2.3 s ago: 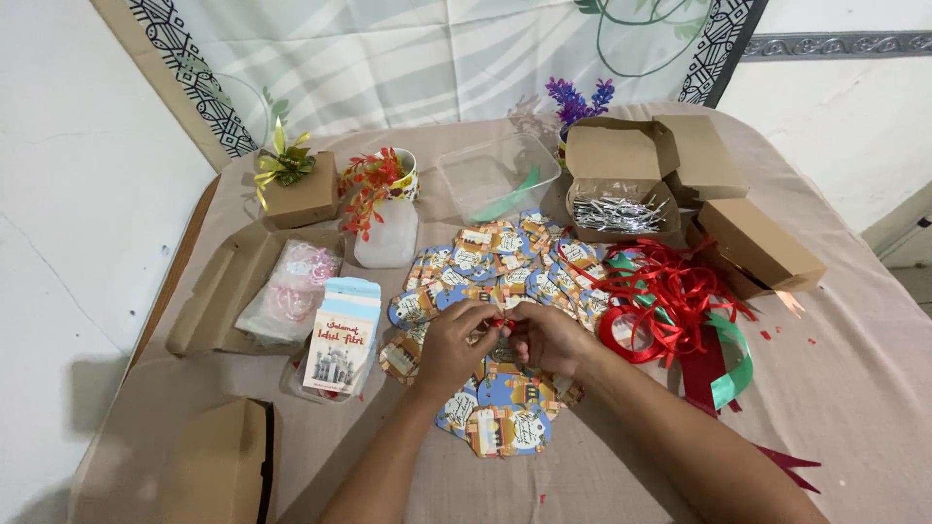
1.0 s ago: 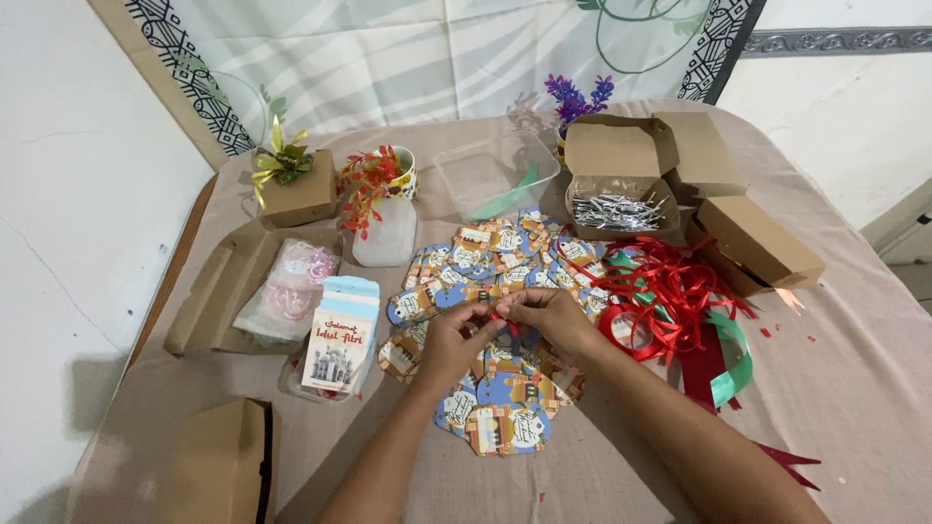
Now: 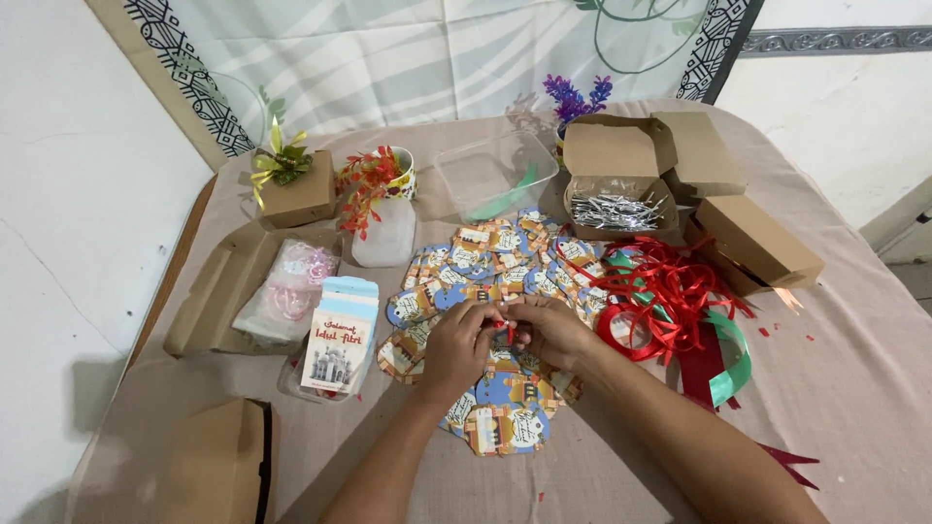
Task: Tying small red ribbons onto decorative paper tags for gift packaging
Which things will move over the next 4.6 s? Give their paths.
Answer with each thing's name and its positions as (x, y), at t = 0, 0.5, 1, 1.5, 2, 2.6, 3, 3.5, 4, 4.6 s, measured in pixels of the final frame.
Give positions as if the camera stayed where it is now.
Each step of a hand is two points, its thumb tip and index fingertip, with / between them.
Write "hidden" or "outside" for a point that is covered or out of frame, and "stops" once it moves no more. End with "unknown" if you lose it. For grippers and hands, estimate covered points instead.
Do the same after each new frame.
small red ribbon bow with silver twist tie: (504, 327) (497, 316) (502, 323) (492, 309) (487, 310) (485, 309) (482, 305) (481, 308) (490, 309) (490, 310)
left hand: (498, 320)/(498, 320) (494, 314)/(493, 314) (499, 320)/(500, 321) (487, 310)/(487, 311) (486, 308)/(487, 306) (492, 309)/(493, 317) (486, 303)/(486, 308) (498, 319)/(495, 319) (501, 323)/(498, 325) (494, 316)/(495, 316)
right hand: (503, 312)/(501, 311) (511, 295)/(500, 304) (510, 301)/(502, 309) (511, 281)/(498, 295) (502, 308)/(497, 313) (495, 312)/(494, 305) (498, 305)/(494, 295) (498, 304)/(493, 307) (508, 305)/(505, 312) (519, 288)/(504, 302)

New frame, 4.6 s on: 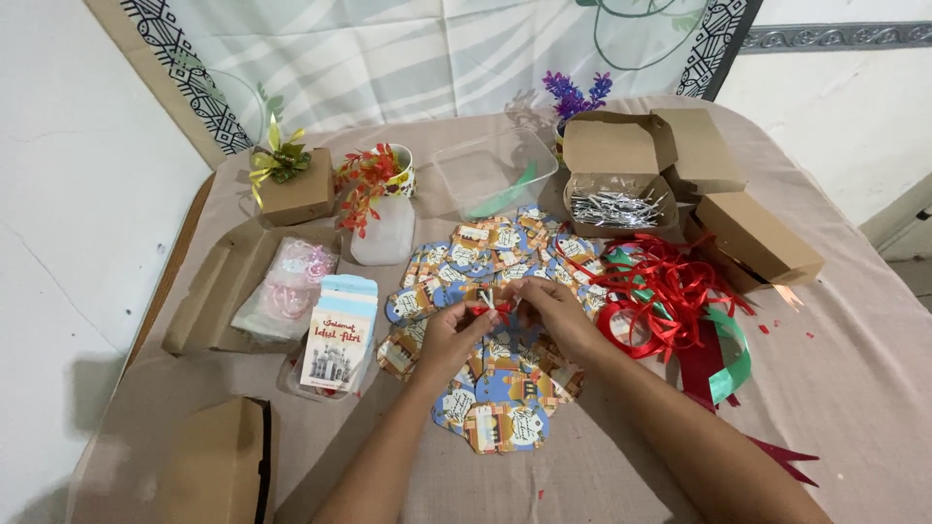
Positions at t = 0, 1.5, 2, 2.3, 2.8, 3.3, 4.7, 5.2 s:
right hand: (518, 285)/(503, 299) (497, 313)/(494, 314) (496, 311)/(495, 315) (500, 302)/(498, 304) (499, 302)/(499, 279) (507, 293)/(505, 275) (498, 305)/(495, 309) (495, 311)/(493, 304)

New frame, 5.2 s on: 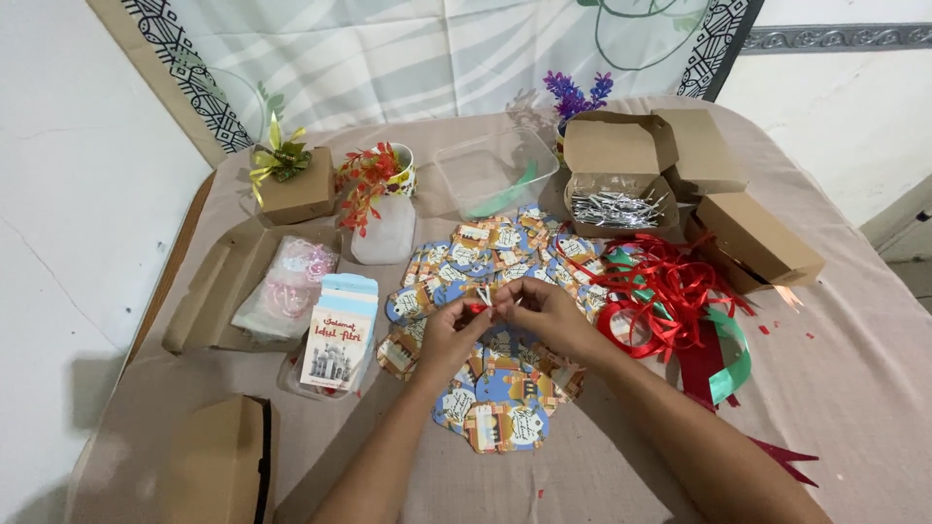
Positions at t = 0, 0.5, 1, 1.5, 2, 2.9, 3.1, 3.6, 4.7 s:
small red ribbon bow with silver twist tie: (482, 306) (486, 305) (486, 304) (486, 304) (486, 305) (491, 307) (492, 305) (507, 306) (493, 309)
right hand: (495, 311)/(494, 303) (498, 312)/(498, 317) (493, 315)/(498, 318) (495, 319)/(500, 319) (502, 320)/(502, 319) (502, 301)/(502, 302) (503, 302)/(503, 303) (494, 318)/(501, 324) (499, 304)/(500, 305)

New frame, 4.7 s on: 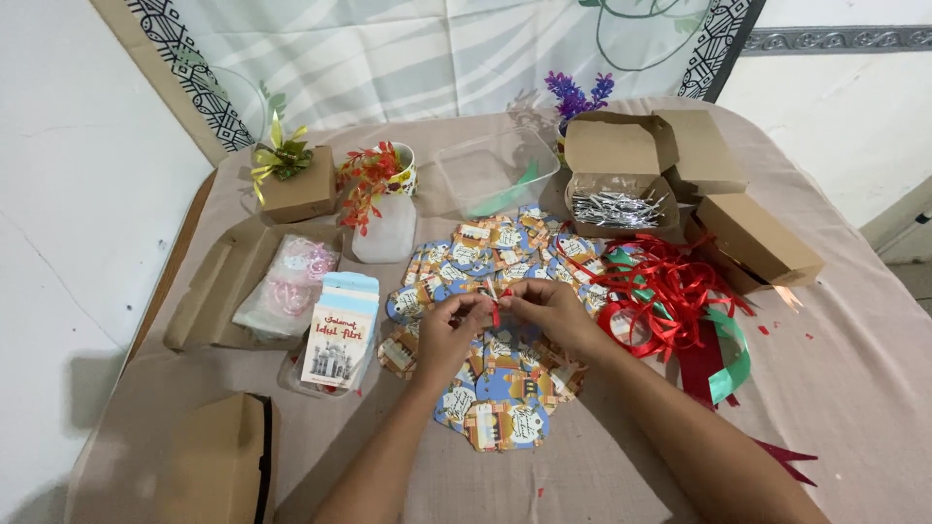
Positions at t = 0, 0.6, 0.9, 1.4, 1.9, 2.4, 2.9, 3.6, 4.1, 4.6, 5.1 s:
small red ribbon bow with silver twist tie: (494, 309) (500, 303) (508, 314) (507, 315) (506, 321) (507, 322) (506, 322) (509, 327) (511, 330) (493, 306) (495, 299)
left hand: (485, 300)/(489, 302) (494, 311)/(495, 311) (500, 318)/(499, 314) (499, 315)/(496, 310) (499, 312)/(502, 310) (502, 314)/(503, 313) (496, 314)/(501, 314) (500, 320)/(504, 319) (504, 321)/(509, 320) (479, 299)/(483, 298) (485, 299)/(486, 293)
right hand: (500, 303)/(501, 305) (511, 284)/(497, 288) (502, 294)/(493, 297) (500, 302)/(498, 301) (508, 301)/(504, 303) (502, 302)/(502, 305) (504, 303)/(501, 313) (505, 301)/(504, 319) (504, 301)/(503, 315) (506, 290)/(505, 302) (495, 305)/(497, 295)

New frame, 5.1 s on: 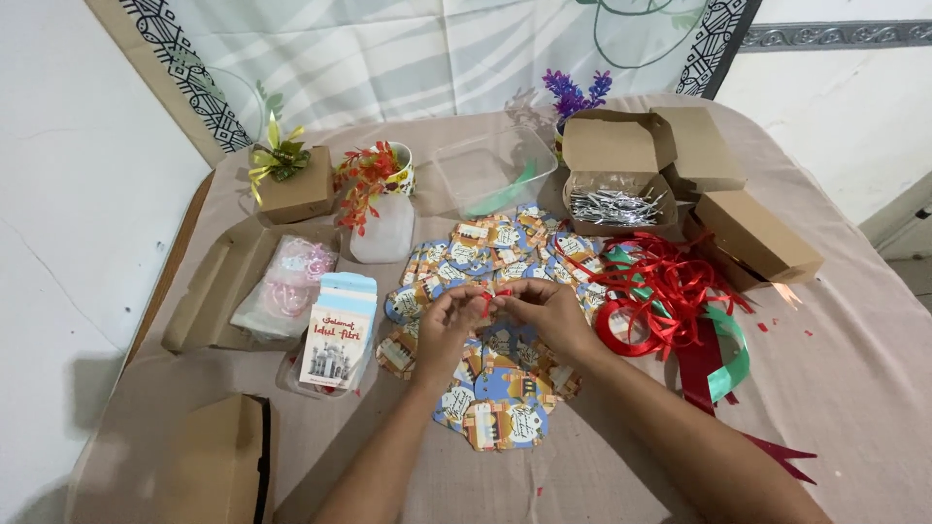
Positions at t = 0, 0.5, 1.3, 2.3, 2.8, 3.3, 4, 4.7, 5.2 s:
small red ribbon bow with silver twist tie: (492, 298) (492, 298) (512, 278) (508, 283) (486, 304) (482, 315) (483, 314) (489, 311) (491, 313)
blue and orange paper tag: (467, 290) (467, 290) (467, 290) (471, 297) (472, 299) (475, 302) (478, 306) (483, 311) (483, 312)
left hand: (482, 298)/(483, 292) (483, 303)/(487, 298) (466, 301)/(468, 292) (464, 310)/(438, 289) (456, 295)/(458, 280) (459, 288)/(463, 282) (474, 299)/(472, 286) stops
right hand: (492, 304)/(494, 294) (487, 305)/(488, 298) (521, 279)/(518, 280) (514, 283)/(513, 284) (497, 304)/(494, 297) (493, 314)/(486, 306) (491, 313)/(487, 303) (492, 302)/(489, 302) (492, 303)/(490, 292)

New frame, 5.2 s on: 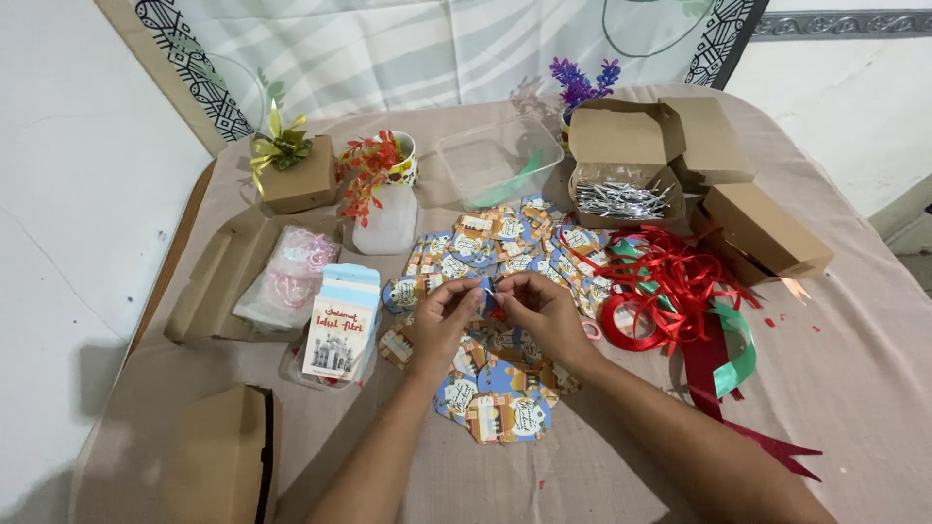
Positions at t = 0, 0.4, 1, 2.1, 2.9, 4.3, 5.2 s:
small red ribbon bow with silver twist tie: (495, 307) (495, 307) (494, 305) (502, 315) (503, 313) (522, 292) (500, 304)
right hand: (496, 296)/(495, 286) (494, 300)/(494, 288) (495, 299)/(492, 286) (502, 298)/(498, 307) (501, 300)/(498, 305) (503, 298)/(502, 300) (502, 290)/(491, 290)

